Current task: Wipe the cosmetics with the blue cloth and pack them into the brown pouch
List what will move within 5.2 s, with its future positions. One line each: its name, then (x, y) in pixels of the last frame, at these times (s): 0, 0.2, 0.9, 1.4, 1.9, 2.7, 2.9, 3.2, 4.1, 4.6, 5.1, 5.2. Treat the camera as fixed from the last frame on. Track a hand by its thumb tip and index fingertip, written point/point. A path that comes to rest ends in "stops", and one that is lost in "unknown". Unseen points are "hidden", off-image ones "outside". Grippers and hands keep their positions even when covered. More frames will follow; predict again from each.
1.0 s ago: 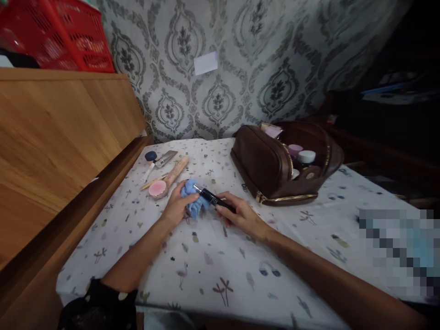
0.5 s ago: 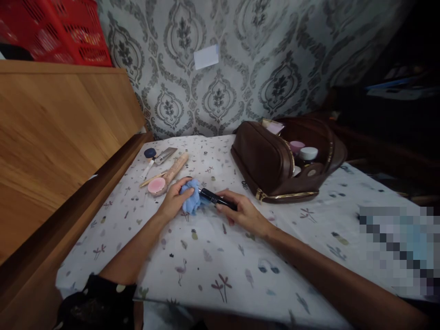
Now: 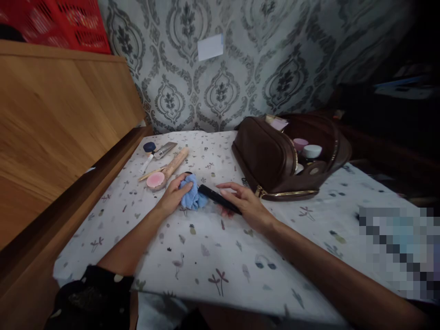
blue cloth: (192, 193) (191, 194) (191, 195) (191, 194) (192, 196) (202, 203) (198, 198) (203, 205) (192, 204) (196, 187) (202, 201) (197, 202)
black cosmetic tube: (218, 198) (215, 197) (215, 202) (212, 197) (211, 200) (214, 196) (211, 200) (217, 192) (215, 191) (209, 194) stops
left hand: (194, 182)/(194, 181) (194, 182)/(194, 181) (194, 182)/(195, 181) (194, 181)/(192, 183) (193, 180)/(195, 181) (208, 191)/(207, 190) (203, 184)/(200, 183) (211, 196)/(206, 198) (202, 196)/(203, 193) (199, 183)/(202, 176) (204, 199)/(203, 196) (201, 199)/(200, 198)
right hand: (218, 190)/(216, 189) (214, 199)/(215, 189) (216, 199)/(214, 197) (211, 206)/(210, 198) (213, 205)/(209, 209) (214, 198)/(210, 200) (211, 204)/(209, 207) (214, 198)/(214, 201) (236, 177)/(233, 177) (228, 184)/(232, 189) (226, 185)/(229, 187) (227, 185)/(228, 182)

